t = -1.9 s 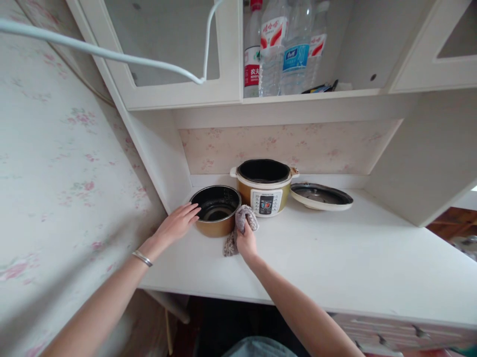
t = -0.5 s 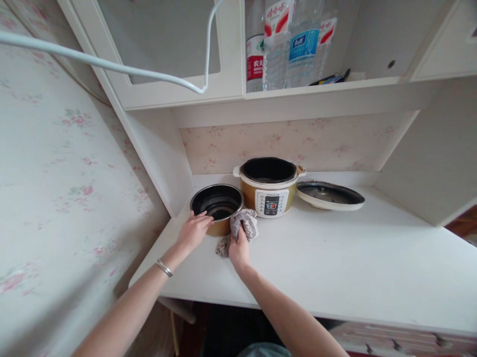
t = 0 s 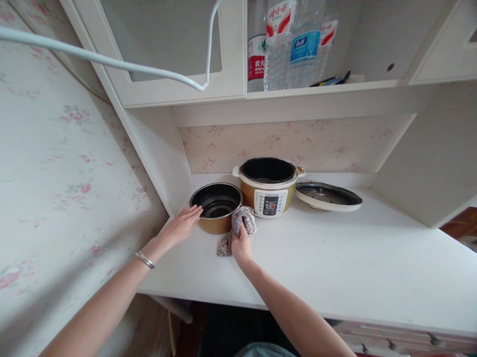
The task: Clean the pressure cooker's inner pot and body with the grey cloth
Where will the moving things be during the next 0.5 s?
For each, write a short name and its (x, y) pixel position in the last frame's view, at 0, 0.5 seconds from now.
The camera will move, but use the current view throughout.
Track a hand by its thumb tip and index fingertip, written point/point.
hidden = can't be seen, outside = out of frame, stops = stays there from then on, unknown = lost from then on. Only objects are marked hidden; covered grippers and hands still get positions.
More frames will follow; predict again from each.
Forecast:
left hand: (199, 219)/(205, 210) (225, 221)/(231, 215)

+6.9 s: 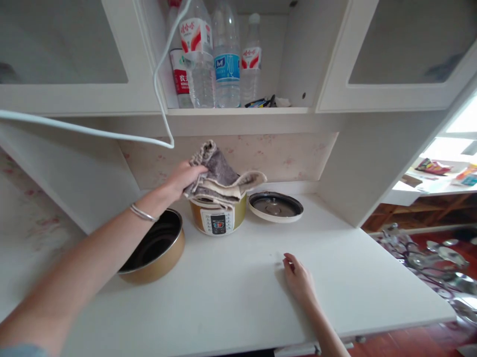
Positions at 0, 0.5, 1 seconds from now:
grey cloth: (220, 178) (234, 186) (210, 186)
left hand: (207, 169)/(207, 167) (236, 190)/(242, 186) (213, 189)/(215, 189)

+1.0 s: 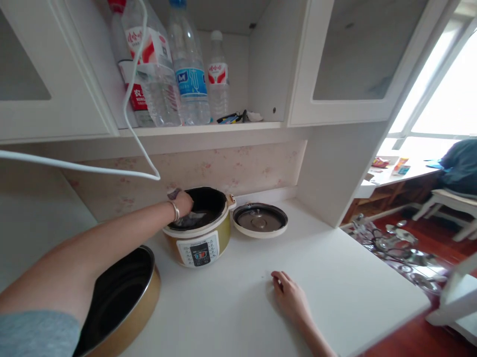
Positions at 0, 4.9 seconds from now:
grey cloth: (186, 210) (204, 205)

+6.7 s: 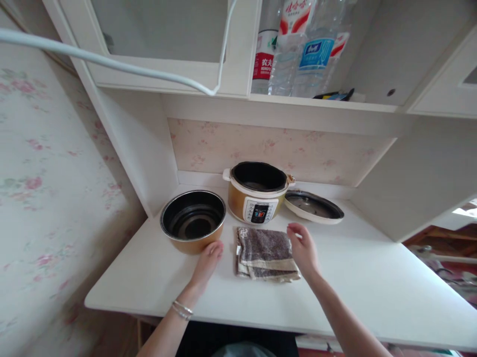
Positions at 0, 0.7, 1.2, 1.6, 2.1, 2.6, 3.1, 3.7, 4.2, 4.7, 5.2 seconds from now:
gold and black inner pot: (194, 220) (190, 221) (209, 172) (257, 150) (261, 168) (260, 175) stops
pressure cooker lid: (314, 207) (314, 207) (314, 207) (314, 207) (314, 207) (314, 207) (314, 207) (314, 205) (313, 201) (318, 199) (325, 196)
left hand: (223, 245)/(224, 244) (170, 233)/(167, 225) (181, 183)/(173, 169) (232, 151)/(233, 143) (241, 165)/(241, 166) (240, 174)/(240, 173) (235, 174)/(236, 168) stops
right hand: (289, 230)/(288, 227) (219, 213)/(219, 215) (240, 178)/(237, 183) unknown

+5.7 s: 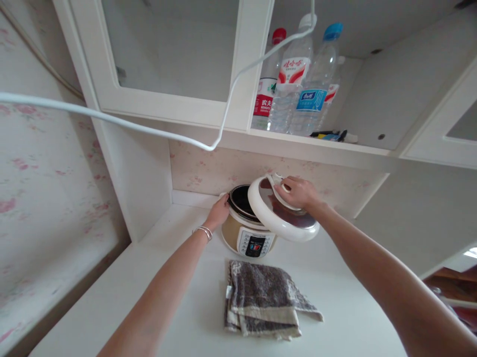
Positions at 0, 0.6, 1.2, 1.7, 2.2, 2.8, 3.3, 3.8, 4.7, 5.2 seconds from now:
grey cloth: (266, 298) (266, 298) (266, 298) (266, 298) (266, 298) (264, 299) (275, 287) (217, 234) (276, 208) (263, 208)
pressure cooker lid: (283, 208) (255, 201) (254, 203) (256, 203) (254, 202) (261, 199) stops
left hand: (228, 202)/(231, 193) (220, 193)/(221, 190) (224, 198)/(223, 200) (224, 197)/(222, 198) (223, 197)/(222, 199) (218, 200)/(219, 206) (231, 277)/(229, 273) (225, 222)/(220, 213) (300, 224)/(299, 217) (281, 236)/(289, 221)
right hand: (276, 187)/(282, 188) (245, 182)/(252, 183) (248, 183)/(253, 184) (248, 185)/(251, 185) (246, 185)/(249, 178) (251, 300)/(250, 273) (253, 281)/(250, 270) (257, 243)/(242, 241) (313, 230)/(313, 222) (280, 215)/(277, 205)

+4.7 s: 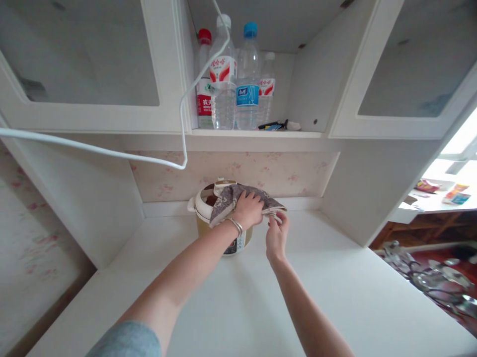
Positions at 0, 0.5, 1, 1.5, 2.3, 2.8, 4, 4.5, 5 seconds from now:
grey cloth: (244, 202) (230, 205) (200, 208) (196, 210) (230, 229) (235, 209) (244, 203) (245, 213) (289, 192)
left hand: (263, 213)/(263, 207) (245, 229)/(252, 213) (198, 226)/(200, 217) (191, 211)/(195, 203) (249, 244)/(258, 230) (245, 219)/(256, 213) (213, 202)/(216, 194) (213, 204)/(214, 196) (203, 230)/(206, 223)
right hand: (273, 217)/(275, 209) (241, 209)/(240, 200) (184, 219)/(187, 214) (181, 202)/(187, 202) unknown

